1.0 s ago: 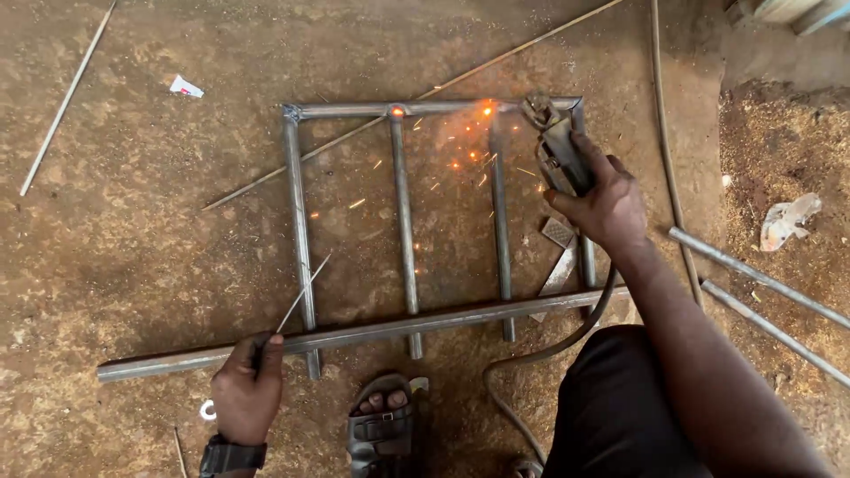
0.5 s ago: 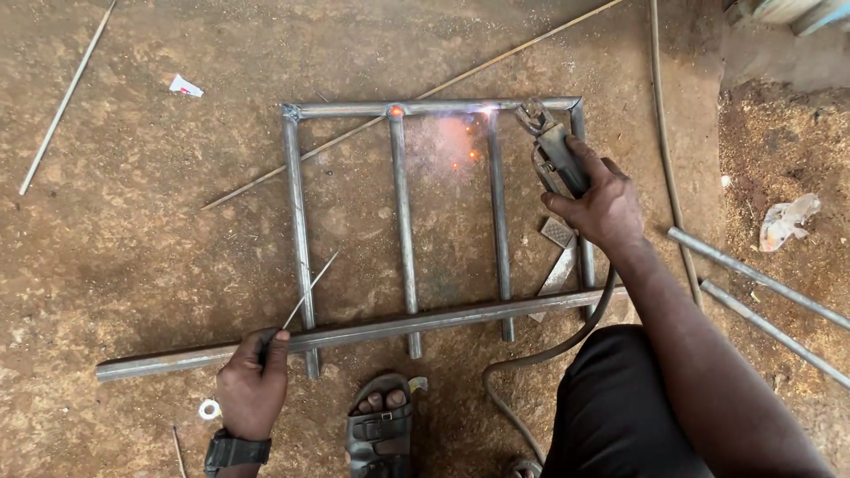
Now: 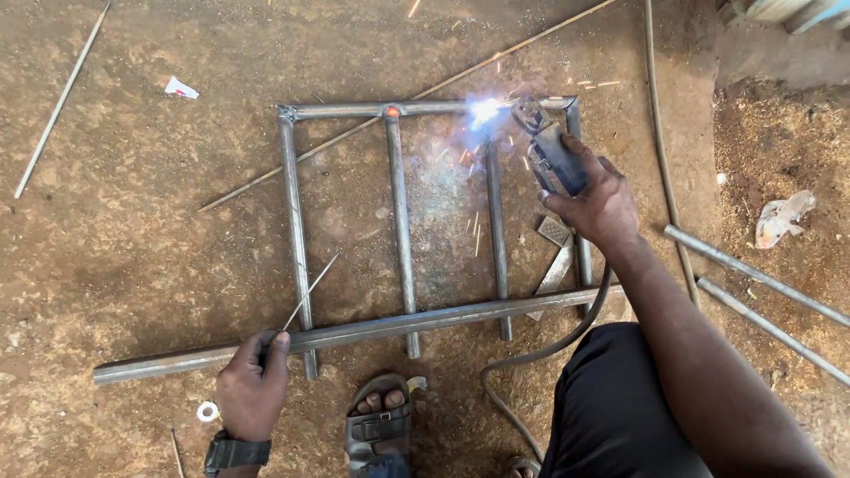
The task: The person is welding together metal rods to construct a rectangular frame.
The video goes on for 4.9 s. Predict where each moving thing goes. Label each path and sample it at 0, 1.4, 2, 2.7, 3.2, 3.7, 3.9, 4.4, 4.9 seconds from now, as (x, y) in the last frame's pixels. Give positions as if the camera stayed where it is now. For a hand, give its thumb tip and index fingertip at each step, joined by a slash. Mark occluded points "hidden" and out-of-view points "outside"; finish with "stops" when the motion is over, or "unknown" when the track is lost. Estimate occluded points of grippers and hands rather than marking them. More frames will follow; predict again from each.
right hand: (542, 204)/(566, 137) (549, 192)/(584, 133) (545, 196)/(577, 137) (550, 190)/(585, 131) (545, 197)/(580, 139) (547, 193)/(582, 134) (544, 195)/(577, 136) stops

